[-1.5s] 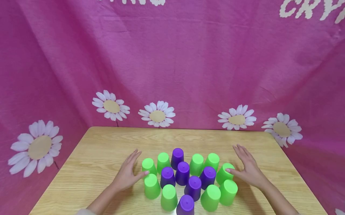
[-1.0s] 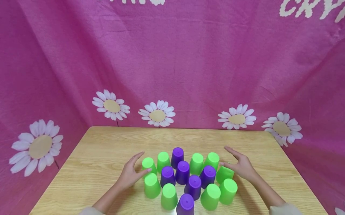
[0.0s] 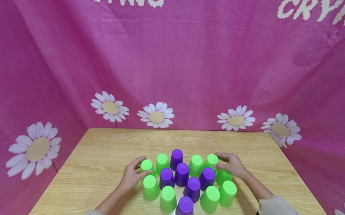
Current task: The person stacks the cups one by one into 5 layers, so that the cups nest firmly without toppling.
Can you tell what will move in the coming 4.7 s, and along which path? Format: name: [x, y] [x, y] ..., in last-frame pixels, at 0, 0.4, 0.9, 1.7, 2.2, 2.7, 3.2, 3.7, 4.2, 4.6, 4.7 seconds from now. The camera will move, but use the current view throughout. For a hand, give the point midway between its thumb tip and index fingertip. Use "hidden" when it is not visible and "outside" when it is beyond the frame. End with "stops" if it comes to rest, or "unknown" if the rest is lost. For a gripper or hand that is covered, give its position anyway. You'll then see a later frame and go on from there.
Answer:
green plastic cup: [148, 167] [148, 167] [146, 162] [148, 151] [153, 145] [160, 143] [163, 144] stops
green plastic cup: [211, 162] [211, 162] [211, 161] [212, 158] [213, 155] [211, 154] [207, 145] [198, 141] [193, 139] [188, 139] [188, 139]
left hand: [152, 161] [151, 161] [149, 153] [152, 142] [156, 138] [163, 136] [167, 137] [167, 137] [166, 136] stops
right hand: [214, 157] [213, 158] [213, 157] [216, 152] [216, 148] [214, 147] [210, 139] [201, 135] [196, 133] [191, 133] [190, 133]

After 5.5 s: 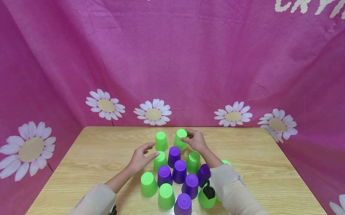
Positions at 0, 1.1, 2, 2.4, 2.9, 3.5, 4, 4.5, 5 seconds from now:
green plastic cup: [160, 161] [160, 160] [160, 161] [160, 160] [160, 161] [159, 160] [157, 157] [158, 150] [164, 144]
left hand: [160, 146] [163, 153] [163, 155] [163, 154] [163, 155] [162, 154] [160, 149] [160, 143] [166, 136]
right hand: [183, 133] [178, 135] [179, 134] [186, 133] [192, 137] [196, 145] [197, 150] [197, 154] [196, 155]

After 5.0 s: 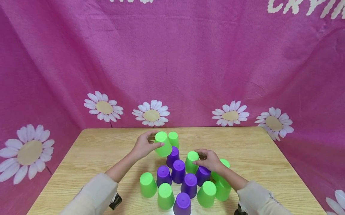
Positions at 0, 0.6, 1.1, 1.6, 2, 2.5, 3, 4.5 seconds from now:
green plastic cup: [163, 145] [174, 139] [181, 136] [184, 137] [186, 138] [187, 142] stops
green plastic cup: [192, 162] [192, 162] [194, 158] [196, 156] [199, 154] [201, 153] stops
left hand: [165, 137] [176, 132] [182, 129] [186, 130] [187, 132] [190, 135] [190, 137] [188, 134]
right hand: [195, 155] [194, 155] [197, 151] [201, 149] [203, 147] [205, 147] stops

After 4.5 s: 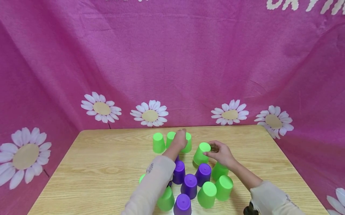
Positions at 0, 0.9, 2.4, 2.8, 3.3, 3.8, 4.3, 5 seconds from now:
green plastic cup: [202, 153] [201, 143] stops
green plastic cup: [142, 179] [142, 179] [142, 179] [142, 179] [142, 179] [142, 179] [143, 190] [144, 190]
left hand: [188, 134] [186, 129] [159, 153] [155, 158] [153, 164] [153, 170] [152, 175] [152, 176]
right hand: [206, 147] [205, 136] [202, 135] [202, 136] [203, 135] [208, 133] [213, 136] [220, 146]

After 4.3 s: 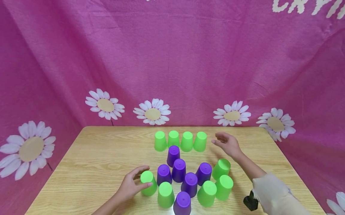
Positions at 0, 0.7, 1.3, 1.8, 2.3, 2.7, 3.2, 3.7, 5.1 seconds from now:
green plastic cup: [221, 168] [221, 168] [221, 168] [222, 168] [221, 166] [220, 162] [217, 156] [214, 149] [214, 145]
green plastic cup: [149, 183] [149, 183] [149, 183] [148, 183] [149, 184] [148, 183] [146, 180] [146, 179] [145, 176]
right hand: [215, 136] [221, 146] [224, 158] [224, 161] [223, 159] [222, 153] [220, 147] [216, 141] [217, 136]

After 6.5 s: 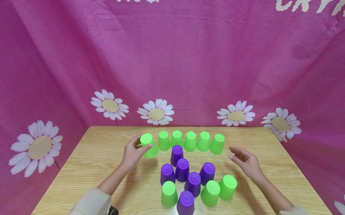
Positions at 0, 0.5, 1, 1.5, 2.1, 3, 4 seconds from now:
green plastic cup: [149, 146] [153, 139] [159, 132] [166, 130] [168, 127] stops
green plastic cup: [227, 188] [227, 188] [227, 188] [227, 188] [227, 187] [229, 184] [230, 161]
left hand: [152, 138] [157, 131] [162, 125] [169, 123] [171, 121] stops
right hand: [230, 149] [230, 157] [228, 166] [229, 173] [229, 177] [230, 176] [231, 153]

